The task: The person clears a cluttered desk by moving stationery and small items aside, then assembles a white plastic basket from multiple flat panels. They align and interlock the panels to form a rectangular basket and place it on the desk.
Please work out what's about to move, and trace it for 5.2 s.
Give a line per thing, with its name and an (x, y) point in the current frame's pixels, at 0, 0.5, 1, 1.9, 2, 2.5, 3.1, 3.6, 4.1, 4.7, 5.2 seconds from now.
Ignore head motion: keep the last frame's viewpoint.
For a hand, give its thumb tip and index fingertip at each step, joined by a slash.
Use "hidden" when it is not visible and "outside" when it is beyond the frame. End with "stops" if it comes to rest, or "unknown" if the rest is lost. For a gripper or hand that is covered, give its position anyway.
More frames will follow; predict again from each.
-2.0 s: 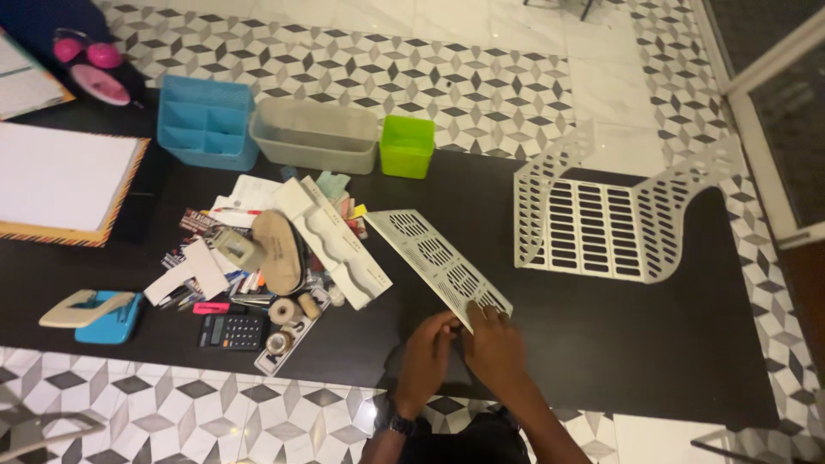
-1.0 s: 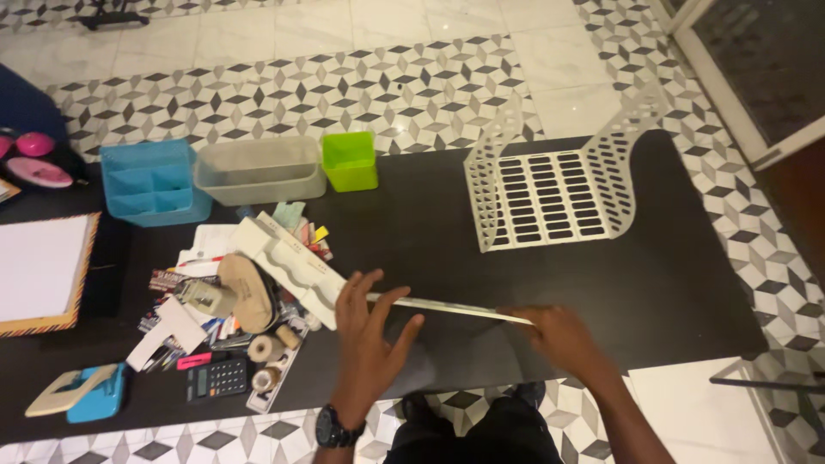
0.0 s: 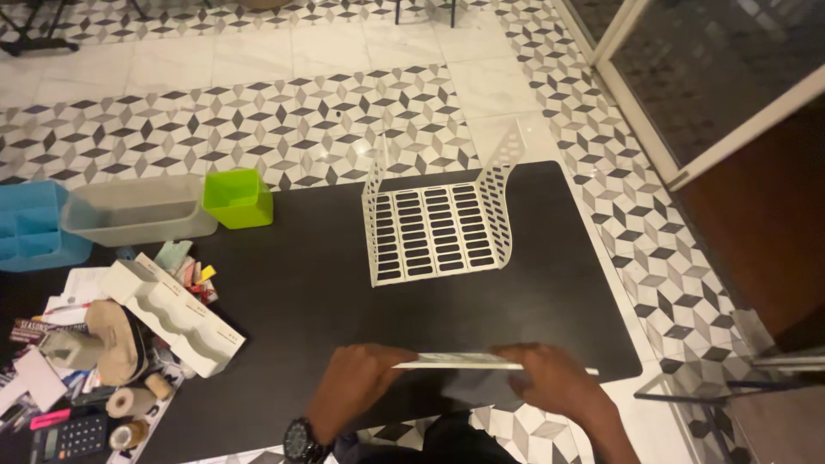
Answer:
white perforated flat plastic panel: (470, 361) (552, 362) (545, 317) (534, 186) (540, 167) (521, 11) (476, 34) (464, 35) (460, 38) (459, 49) (455, 48)
white slotted basket base with side walls: (432, 232) (432, 232) (432, 232) (432, 232) (432, 232) (437, 223) (439, 222) (438, 218) (438, 213) (438, 208) (442, 205)
left hand: (405, 369)/(412, 359) (505, 367)/(505, 359) (502, 308)/(498, 294) (462, 192)/(461, 190) (454, 180)/(453, 170) (411, 134)/(391, 127) (382, 140)/(372, 131) (376, 140)/(368, 131) stops
right hand: (514, 382)/(488, 348) (553, 369)/(534, 355) (563, 321)/(558, 309) (540, 178)/(545, 157) (540, 157)/(546, 139) outside (475, 16)/outside (462, 15)/outside (450, 18)/(452, 4) (446, 20)/outside (433, 21)/(433, 3)

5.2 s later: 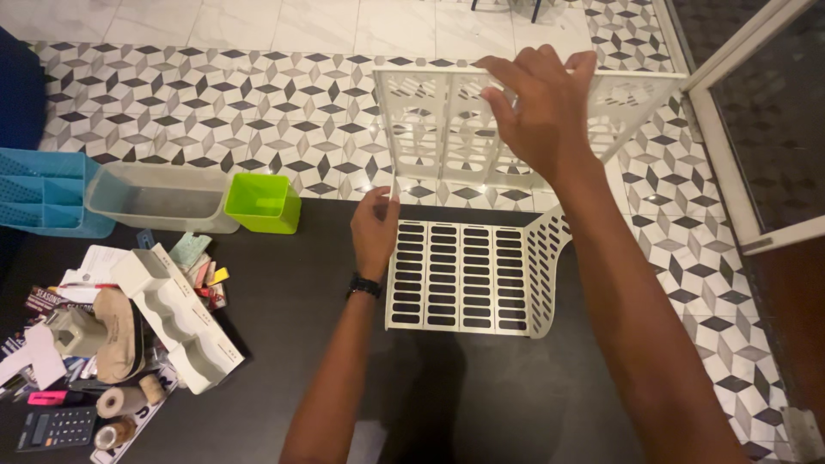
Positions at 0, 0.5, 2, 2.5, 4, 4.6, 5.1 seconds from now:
white perforated flat plastic panel: (505, 130) (490, 143) (486, 135) (484, 136) (482, 138) (481, 143) (488, 151)
white slotted basket base with side walls: (460, 276) (461, 277) (468, 277) (472, 276) stops
left hand: (394, 199)/(386, 190) (410, 173)/(382, 148) (448, 126)/(433, 95) (445, 131)/(429, 101) (442, 131)/(426, 104) (442, 135)/(427, 107) (452, 142)/(450, 105)
right hand: (484, 93)/(487, 72) (464, 111)/(463, 85) (572, 219)/(578, 193) stops

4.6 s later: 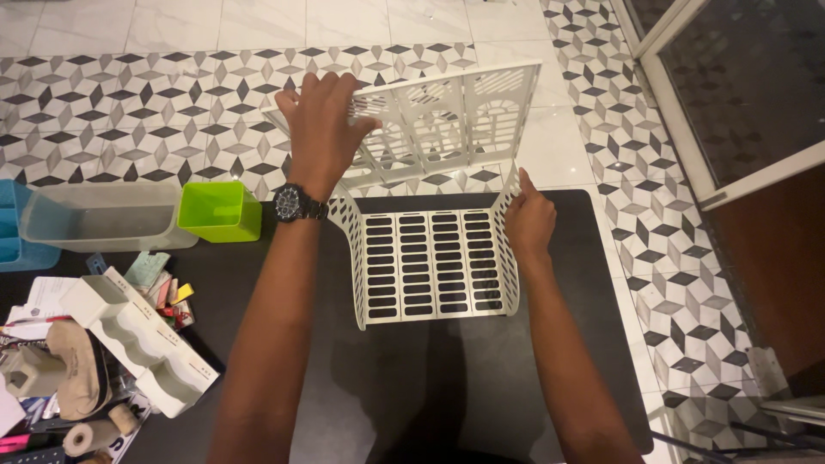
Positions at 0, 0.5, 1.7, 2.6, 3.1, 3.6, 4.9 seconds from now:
white perforated flat plastic panel: (415, 128) (424, 134) (429, 139) (426, 147) (436, 154) (435, 170) (430, 181)
left hand: (376, 123)/(354, 95) (388, 128)/(378, 90) (395, 126)/(389, 96) (394, 134)/(392, 105) (405, 142)/(405, 115) (422, 163)/(409, 122) (360, 288)/(355, 277)
right hand: (520, 195)/(522, 168) (520, 195)/(522, 169) (517, 192)/(523, 174) (508, 180)/(501, 173) (529, 153)/(556, 132) (537, 132)/(529, 147) (512, 295)/(513, 293)

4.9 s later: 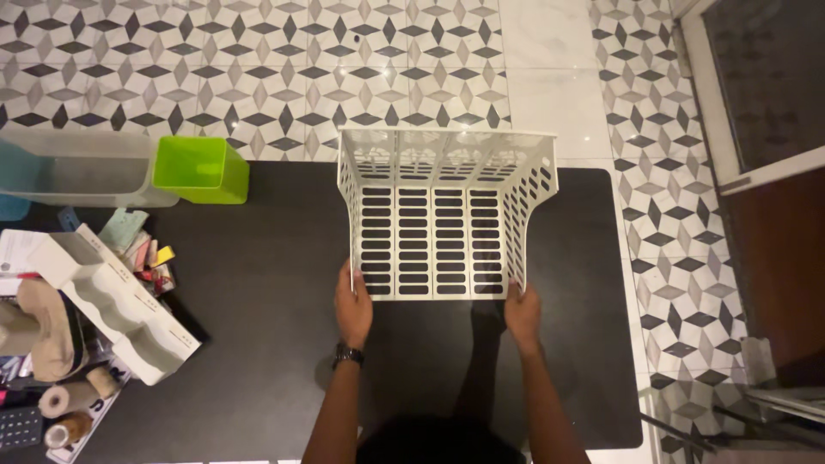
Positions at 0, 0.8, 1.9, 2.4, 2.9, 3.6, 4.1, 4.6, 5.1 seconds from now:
white perforated flat plastic panel: (438, 159) (439, 153) (438, 149) (440, 144) (438, 142) (442, 152) (440, 156) stops
left hand: (357, 267)/(353, 254) (441, 272)/(422, 235) (443, 283)/(423, 235) (442, 283)/(422, 235) (441, 282)/(422, 233) (370, 297)/(350, 284) (358, 307)/(344, 283) (353, 302)/(352, 293) (365, 302)/(355, 288)
right hand: (512, 280)/(513, 278) (510, 202)/(533, 168) (467, 130)/(468, 124) (474, 124)/(474, 117) (469, 121)/(473, 114) (524, 237)/(559, 215) (504, 317)/(522, 294) (509, 309)/(511, 298) (509, 310)/(510, 298)

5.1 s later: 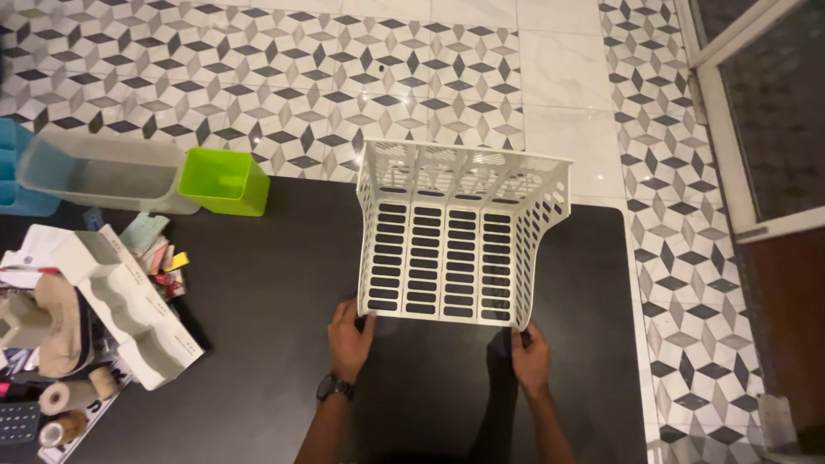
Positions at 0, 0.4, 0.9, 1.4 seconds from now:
left hand: (373, 311)/(364, 297) (417, 323)/(410, 305) (483, 202)/(483, 169) (471, 138)/(453, 118)
right hand: (516, 330)/(517, 318) (509, 326)/(553, 316) (578, 111)/(632, 67) (526, 133)/(529, 135)

